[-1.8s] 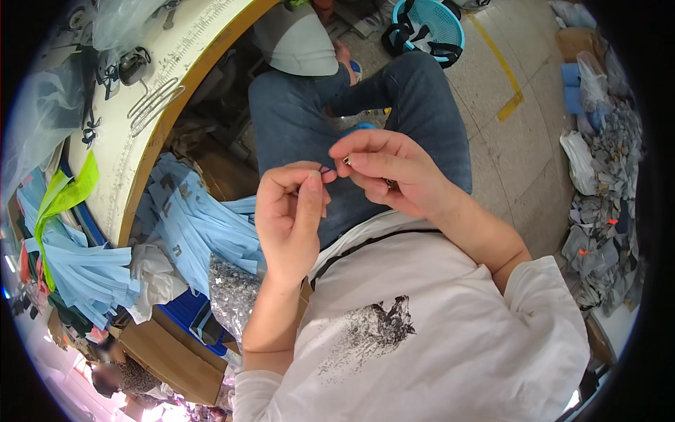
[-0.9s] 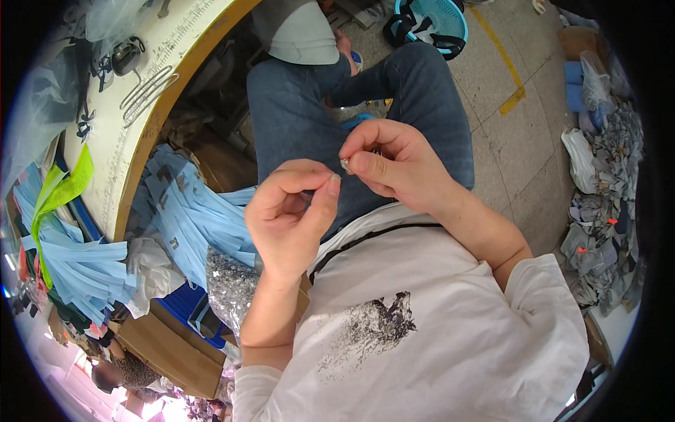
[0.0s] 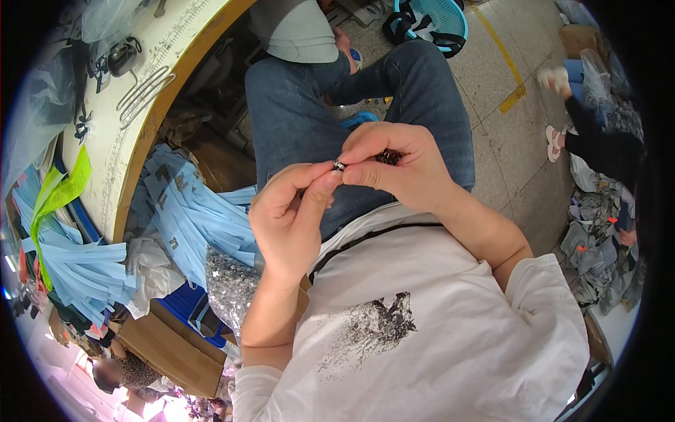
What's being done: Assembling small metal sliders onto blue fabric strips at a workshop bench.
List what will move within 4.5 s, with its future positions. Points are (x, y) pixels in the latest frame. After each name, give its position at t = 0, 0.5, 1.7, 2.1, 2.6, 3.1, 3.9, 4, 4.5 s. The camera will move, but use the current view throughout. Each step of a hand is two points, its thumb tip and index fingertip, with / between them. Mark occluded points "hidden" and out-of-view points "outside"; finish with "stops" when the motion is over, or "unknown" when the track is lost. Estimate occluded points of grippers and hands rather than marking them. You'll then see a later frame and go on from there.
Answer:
short navy fabric strip: (319, 180) (322, 184) (320, 183) (331, 176) (329, 163) (334, 169) (335, 163) (341, 162) (345, 158)
small metal slider: (339, 167) (340, 167) (329, 176) (326, 186) hidden hidden (326, 171) (331, 173) (330, 167)
left hand: (332, 179)/(328, 167) (338, 180)/(329, 162) (322, 188)/(321, 171) (328, 200)/(321, 173) (328, 181)/(322, 161) (334, 185)/(326, 172) (332, 179)/(325, 163) (334, 182)/(327, 163) (341, 177)/(328, 152)
right hand: (350, 175)/(343, 160) (351, 167)/(342, 160) (349, 166)/(342, 166) (351, 155)/(342, 158) (348, 159)/(343, 159) (350, 162)/(345, 161) (352, 156)/(350, 154) (357, 145)/(355, 147) (357, 137)/(355, 142)

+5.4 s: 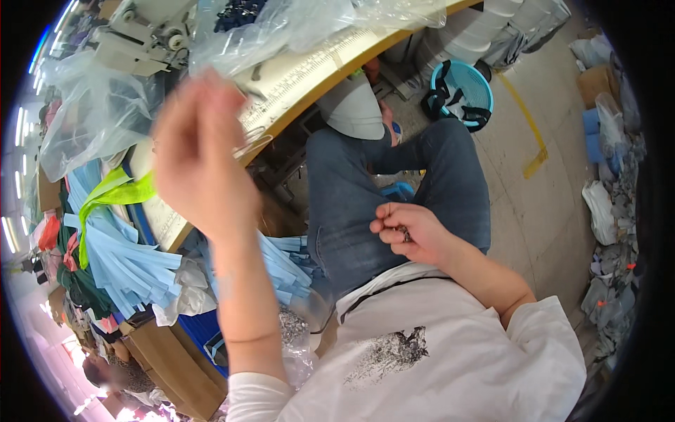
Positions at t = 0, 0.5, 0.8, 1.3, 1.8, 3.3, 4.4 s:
short navy fabric strip: hidden hidden (187, 112) (139, 139) (352, 223) (371, 219) (369, 228)
handful of metal sliders: (404, 232) (400, 240) hidden hidden hidden (413, 216) hidden
left hand: (242, 85)/(227, 70) (187, 102)/(181, 92) (201, 103)/(195, 95) (155, 136)/(144, 121) (350, 227)/(352, 211) (365, 227)/(364, 222) (372, 227)/(370, 217)
right hand: (388, 212)/(383, 213) (378, 226)/(366, 232) (377, 228)/(368, 234) (386, 217)/(377, 222) (394, 215)/(385, 219) (384, 227)/(380, 215) (387, 212)/(377, 217)

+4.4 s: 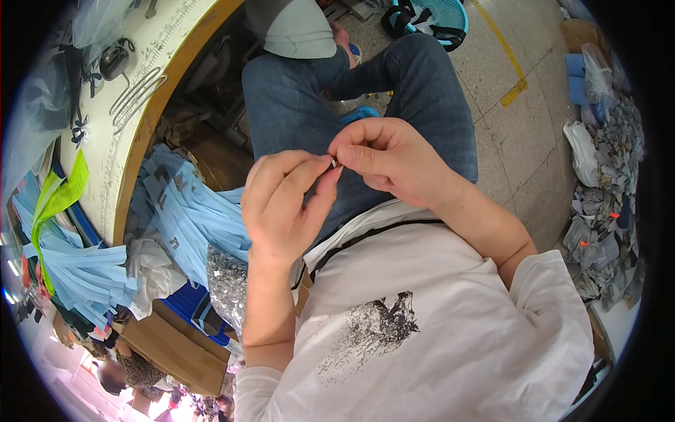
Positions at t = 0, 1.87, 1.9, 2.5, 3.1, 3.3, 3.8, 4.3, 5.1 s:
short navy fabric strip: (324, 174) (336, 156) (335, 154) (347, 150) (174, 87) hidden hidden hidden hidden
small metal slider: (334, 162) (327, 165) (328, 165) (342, 169) (161, 97) hidden hidden hidden hidden
short navy fabric strip: hidden hidden hidden hidden hidden hidden (94, 84) (99, 93) (307, 181)
handful of metal sliders: hidden (378, 151) (377, 151) (378, 155) (379, 158) (369, 174) (364, 183) (367, 181) (374, 167)
left hand: (329, 171)/(323, 161) (329, 176)/(322, 154) (330, 177)/(323, 155) (338, 178)/(334, 161) (166, 108)/(155, 82) unknown
right hand: (346, 150)/(334, 158) (345, 159)/(338, 153) (346, 156)/(339, 151) (364, 127)/(351, 132) (355, 133)/(354, 132) (351, 161)/(345, 150) (338, 159)/(327, 167) (337, 158)/(326, 171) (356, 155)/(333, 153)

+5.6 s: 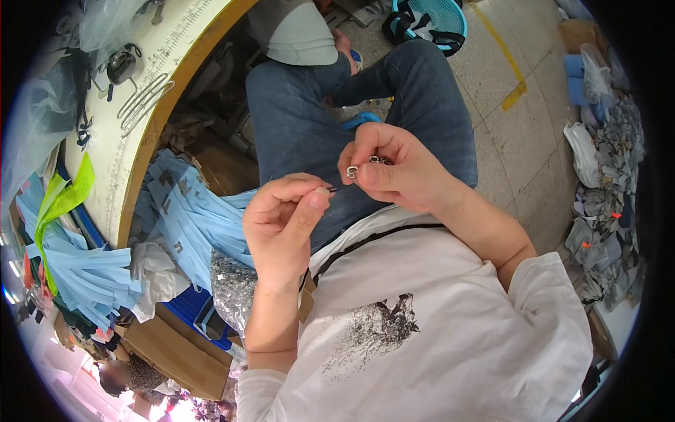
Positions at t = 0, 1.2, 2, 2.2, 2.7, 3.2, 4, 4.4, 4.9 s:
short navy fabric strip: (330, 190) (341, 193) (335, 187) (324, 188) (322, 189) (325, 191) (338, 206) (337, 180) (339, 179)
small metal slider: (351, 172) (343, 186) (342, 185) (344, 172) (339, 176) (336, 178) (341, 198) hidden hidden
left hand: (318, 201)/(313, 187) (338, 207)/(335, 206) (328, 194)/(320, 193) (330, 193)/(315, 181) (326, 193)/(319, 179) (332, 187)/(323, 172) (340, 210)/(333, 193) (346, 202)/(330, 178) (341, 200)/(331, 179)
right hand: (362, 169)/(353, 165) (350, 205)/(348, 185) (347, 204)/(347, 181) (347, 190)/(346, 170) (345, 196)/(343, 176) (349, 178)/(337, 175) (356, 154)/(340, 131) (355, 164)/(342, 135) (351, 180)/(342, 150)

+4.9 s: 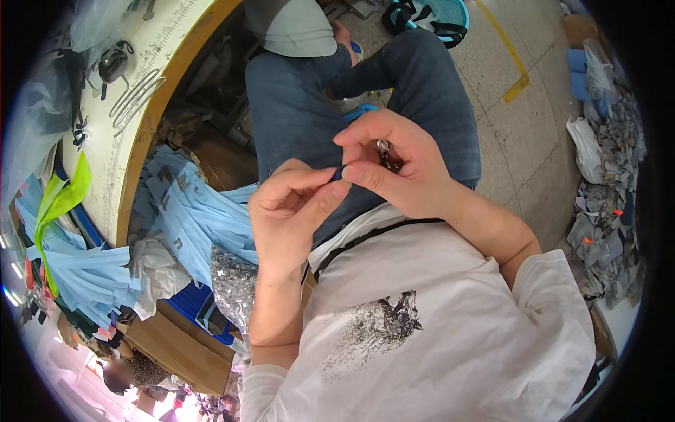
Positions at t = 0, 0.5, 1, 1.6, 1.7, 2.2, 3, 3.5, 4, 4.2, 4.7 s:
short navy fabric strip: (339, 173) (331, 174) (334, 168) (344, 154) (346, 152) (343, 148) hidden hidden hidden hidden hidden
short navy fabric strip: (104, 91) (104, 91) (104, 91) (104, 91) (104, 91) (104, 91) (104, 91) (182, 120) (317, 179) (325, 176) (329, 173)
left hand: (341, 194)/(331, 173) (334, 191)/(326, 172) (334, 186)/(326, 171) (339, 188)/(328, 169) (340, 186)/(329, 169) (337, 185)/(327, 170) (54, 95)/(55, 91) (76, 140)/(71, 127) (311, 191)/(306, 181) (321, 188)/(314, 176) (326, 187)/(318, 172)
right hand: (351, 174)/(342, 143) (343, 183)/(334, 170) (348, 164)/(340, 159) (365, 131)/(362, 136) (369, 123)/(363, 129) (364, 121)/(354, 127) (354, 132)/(345, 155) (352, 150)/(334, 158) (359, 151)/(339, 153) (358, 153)/(337, 154) (354, 158)/(337, 163)

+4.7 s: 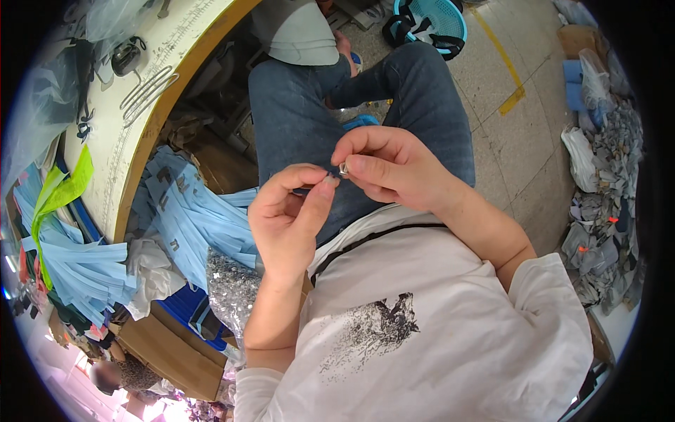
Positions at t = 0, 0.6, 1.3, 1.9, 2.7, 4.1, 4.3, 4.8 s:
short navy fabric strip: (330, 175) (327, 181) (319, 189) (316, 186) (326, 170) (340, 169) stops
handful of metal sliders: hidden (368, 155) (374, 162) (377, 162) (377, 162) (384, 155) (384, 158) (368, 156)
left hand: (327, 189)/(320, 174) (322, 193)/(316, 184) (335, 190)/(324, 178) (327, 185)/(321, 177) (325, 183)/(318, 169) (337, 185)/(333, 164) (333, 183)/(329, 162) (331, 182)/(325, 168)
right hand: (355, 161)/(338, 166) (350, 171)/(338, 166) (345, 171)/(334, 164) (344, 169)/(334, 162) (344, 167)/(332, 161) (357, 166)/(348, 143) (355, 168)/(346, 145) (349, 170)/(336, 157)

